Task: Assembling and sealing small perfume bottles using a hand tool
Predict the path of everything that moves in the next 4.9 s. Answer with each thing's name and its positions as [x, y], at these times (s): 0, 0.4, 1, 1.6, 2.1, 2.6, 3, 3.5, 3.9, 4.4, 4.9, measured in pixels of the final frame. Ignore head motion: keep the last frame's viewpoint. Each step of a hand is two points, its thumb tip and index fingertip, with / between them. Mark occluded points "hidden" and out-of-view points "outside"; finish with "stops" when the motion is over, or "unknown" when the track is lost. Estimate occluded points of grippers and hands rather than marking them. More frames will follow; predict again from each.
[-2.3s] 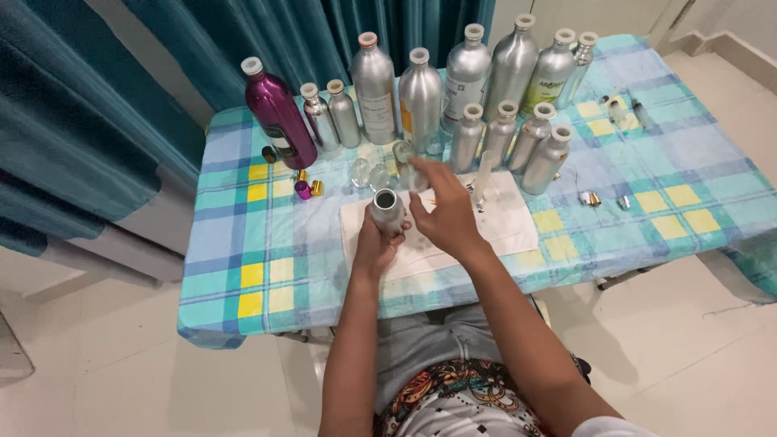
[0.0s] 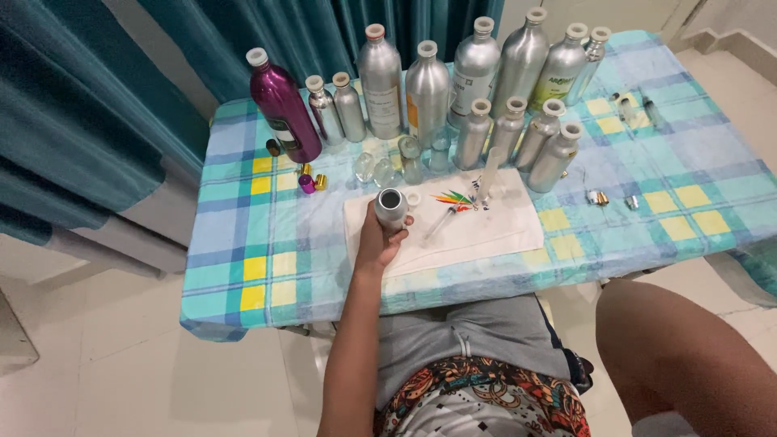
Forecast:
clear syringe with needle: [441, 222] [441, 222] [441, 222] [455, 171] [478, 86] [396, 133] [396, 144] [402, 141] [401, 143] [405, 142] [408, 138]

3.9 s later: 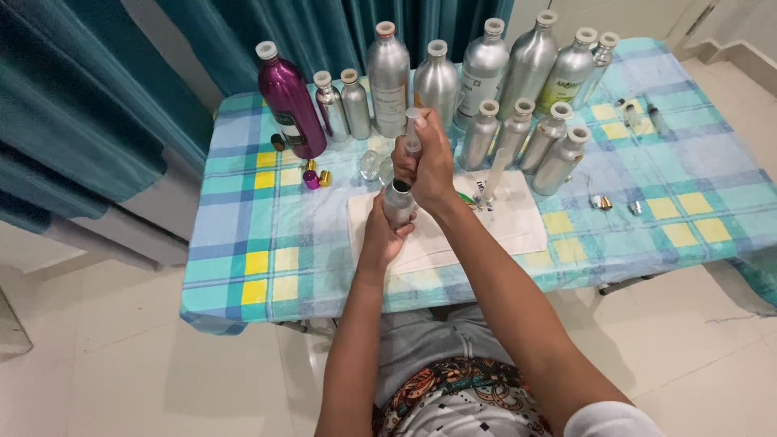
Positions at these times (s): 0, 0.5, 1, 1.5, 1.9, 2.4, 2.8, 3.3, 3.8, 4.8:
small aluminium bottle: [398, 204] [399, 203] [402, 202] [401, 201] [400, 201] [398, 201] [398, 199] [396, 199] [393, 205] [380, 206]
clear syringe with needle: [412, 140] [416, 138] [419, 135] [459, 114] [621, 61] [573, 44] [576, 27] [560, 41] [542, 94] hidden
left hand: [386, 183]/[403, 194] [388, 186]/[403, 195] [390, 186]/[403, 197] [385, 188]/[396, 196] [386, 188]/[397, 191] [386, 190]/[395, 193] [384, 190]/[396, 194] [385, 189]/[395, 191] [381, 191]/[391, 195] [371, 197]/[389, 198]
right hand: [420, 114]/[410, 119] [430, 112]/[408, 128] [434, 105]/[409, 151] [500, 81]/[440, 126] [705, 9]/[604, 79] outside/[564, 59] outside/[564, 51] [571, 4]/[570, 40] [571, 59]/[517, 115] [424, 219]/[424, 179]

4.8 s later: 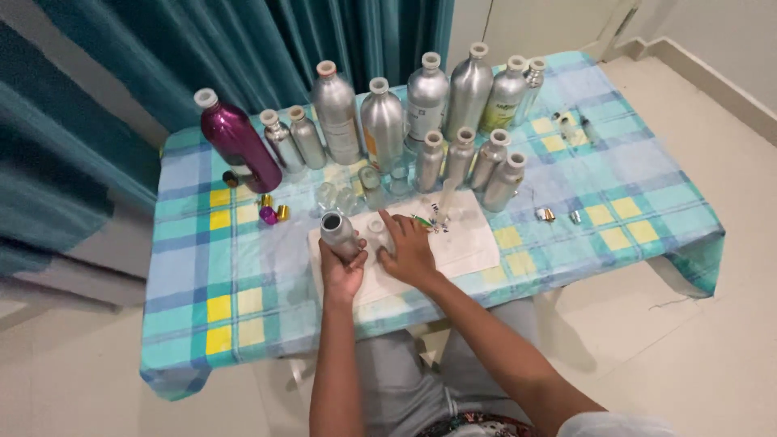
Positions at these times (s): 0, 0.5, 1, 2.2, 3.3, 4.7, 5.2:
small aluminium bottle: [340, 237] [343, 233] [346, 237] [353, 240] [354, 243] [357, 244] [361, 242]
white plastic stopper: [376, 227] [377, 227] [388, 231] [351, 229] [354, 237] [359, 238] [364, 237]
left hand: [331, 229]/[348, 228] [336, 225]/[350, 226] [337, 225]/[351, 228] [342, 221]/[354, 228] stops
right hand: [383, 248]/[380, 209] [380, 246]/[378, 225] [382, 236]/[386, 235] [346, 238]/[347, 226] [348, 243]/[349, 232] [348, 252]/[365, 219] [350, 251]/[375, 232]

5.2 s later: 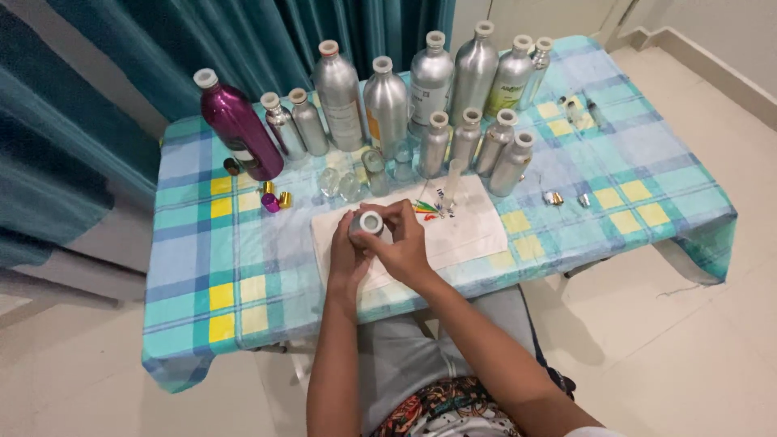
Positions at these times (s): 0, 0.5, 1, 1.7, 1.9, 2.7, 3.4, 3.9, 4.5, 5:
small aluminium bottle: [367, 231] [368, 232] [365, 233] [361, 240] [362, 240] [539, 204] [542, 193] stops
white plastic stopper: [370, 222] [378, 227] [375, 224] [364, 235] [365, 236] [553, 173] hidden hidden [561, 165] [561, 165]
small aluminium bottle: [510, 166] [510, 166] [510, 166] [510, 166] [510, 166] [510, 166] [510, 166] [522, 146] [392, 204] [362, 221]
white plastic stopper: [523, 140] [523, 140] [523, 140] [523, 140] [523, 140] [523, 140] [523, 140] [547, 110] [396, 169] [365, 200]
right hand: [356, 237]/[381, 217] [366, 239]/[384, 218] [362, 235]/[376, 213] [357, 246]/[359, 217] [360, 242]/[360, 214] [530, 176]/[561, 168] [521, 155]/[532, 131] [527, 124]/[545, 91] [389, 177]/[408, 130] [344, 210]/[368, 188]

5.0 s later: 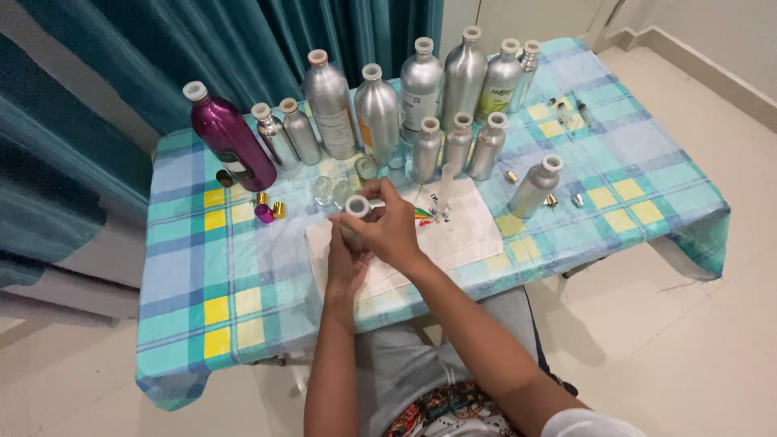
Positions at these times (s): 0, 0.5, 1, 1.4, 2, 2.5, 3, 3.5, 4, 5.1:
clear syringe with needle: hidden hidden hidden hidden hidden hidden hidden [428, 179] [377, 142] [344, 185]
small aluminium bottle: [356, 227] [347, 230] [350, 230] [355, 231] [358, 230] [334, 227] [347, 227] stops
white plastic stopper: [357, 206] [352, 212] [348, 218] [356, 216] [369, 203] [375, 221] [379, 234] stops
left hand: [336, 212]/[362, 218] [326, 220]/[360, 228] [326, 214]/[362, 229] [327, 216]/[366, 228] [328, 217]/[371, 222] [315, 220]/[348, 216] [323, 214]/[354, 217] [329, 216]/[350, 219] stops
right hand: [337, 217]/[360, 194] [347, 229]/[331, 212] [348, 225]/[337, 192] [350, 232]/[356, 182] [369, 216]/[375, 177] [381, 239]/[380, 229] [402, 250]/[393, 249] [413, 182]/[400, 174] [395, 124]/[358, 108] [344, 168]/[321, 161]

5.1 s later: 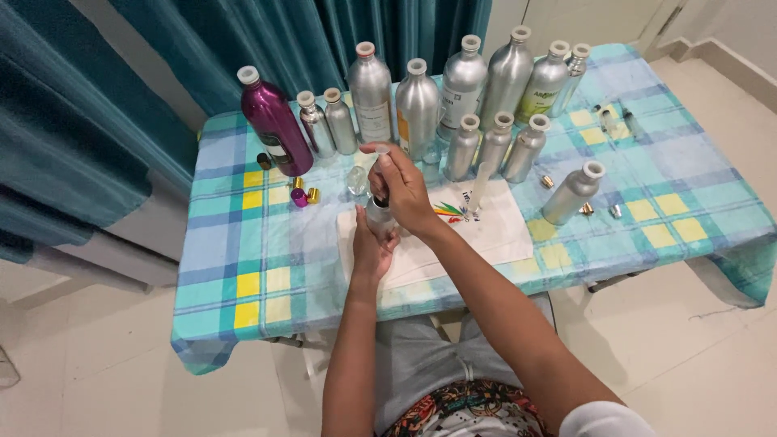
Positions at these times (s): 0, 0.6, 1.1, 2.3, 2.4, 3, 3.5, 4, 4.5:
clear syringe with needle: [384, 174] [389, 164] [403, 161] [537, 72] [532, 76] [524, 69] [531, 60] [540, 67] hidden
right hand: [386, 157]/[364, 148] [393, 148]/[375, 138] [411, 139]/[383, 161] [581, 9]/[525, 80] [567, 14]/[519, 84] [546, 19]/[507, 84] [536, 28]/[517, 79] [552, 13]/[539, 52] [401, 263]/[400, 254]

